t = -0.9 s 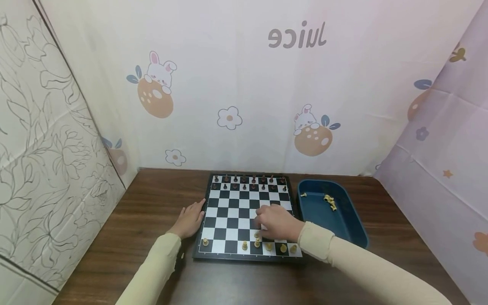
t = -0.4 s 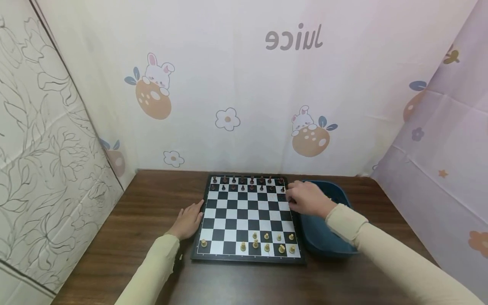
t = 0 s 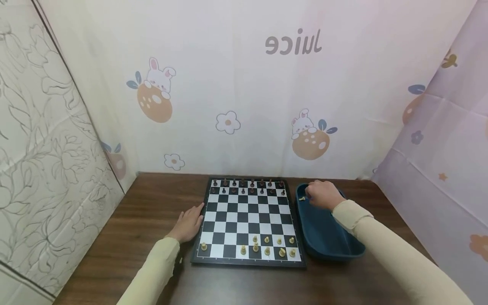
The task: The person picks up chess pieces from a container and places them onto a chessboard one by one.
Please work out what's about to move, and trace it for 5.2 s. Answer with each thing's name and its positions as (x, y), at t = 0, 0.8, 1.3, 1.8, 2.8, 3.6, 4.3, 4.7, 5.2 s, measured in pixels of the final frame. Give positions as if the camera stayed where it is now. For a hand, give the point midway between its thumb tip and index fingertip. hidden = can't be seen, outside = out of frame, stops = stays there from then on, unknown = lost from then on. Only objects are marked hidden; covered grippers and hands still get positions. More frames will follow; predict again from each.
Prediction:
gold chess pawn: (303, 198) hidden hidden hidden (268, 210) (242, 236) stops
right hand: (318, 200) (312, 201) (312, 201) (314, 199) (275, 212) (246, 236) (261, 233) (300, 214) (331, 204)

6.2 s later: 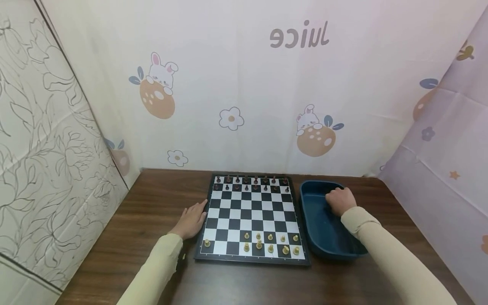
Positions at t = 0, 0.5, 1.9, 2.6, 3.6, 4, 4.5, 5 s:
gold chess pawn: hidden hidden (307, 193) (266, 205) (232, 233) stops
right hand: (341, 206) (341, 208) (315, 195) (272, 207) (240, 235) (246, 230) (285, 208) (324, 195)

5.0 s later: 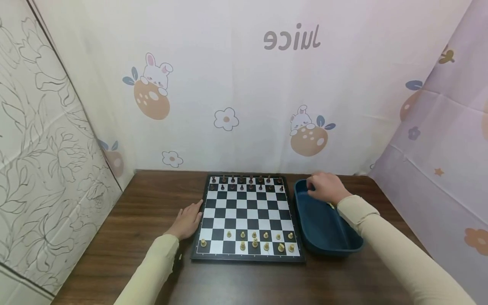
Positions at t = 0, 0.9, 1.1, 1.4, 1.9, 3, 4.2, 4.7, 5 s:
gold chess bishop: hidden hidden hidden hidden hidden (304, 196) (251, 211) (235, 229) (229, 242)
right hand: (318, 193) (339, 204) (339, 206) (339, 206) (339, 206) (313, 196) (258, 211) (239, 231) (233, 241)

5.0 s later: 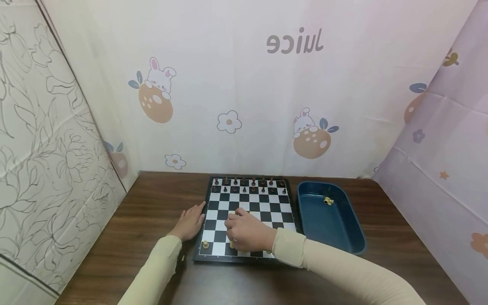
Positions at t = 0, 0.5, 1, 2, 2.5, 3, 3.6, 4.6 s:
right hand: (236, 244) (236, 245) (268, 221) (335, 197) (337, 199) (338, 199) (339, 199) (313, 195)

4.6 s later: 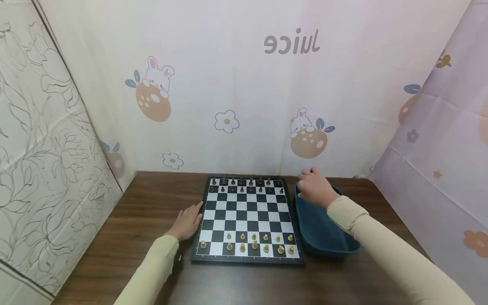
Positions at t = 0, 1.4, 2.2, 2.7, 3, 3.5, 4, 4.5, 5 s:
gold chess pawn: (300, 194) (218, 232) stops
right hand: (310, 194) (224, 232) (265, 209) (317, 194) (331, 193) (333, 195) (335, 199) stops

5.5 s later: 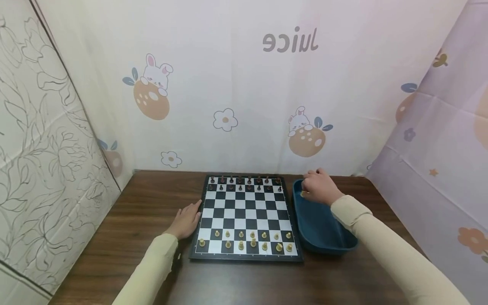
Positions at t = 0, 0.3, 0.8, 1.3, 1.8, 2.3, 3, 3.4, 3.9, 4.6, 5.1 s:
gold chess knight: (303, 194) (282, 202) (241, 221) (218, 236) (216, 240) (215, 244) stops
right hand: (313, 196) (290, 205) (246, 222) (222, 236) (218, 240) (240, 227) (304, 196) (328, 194) (330, 199) (330, 201) (329, 196)

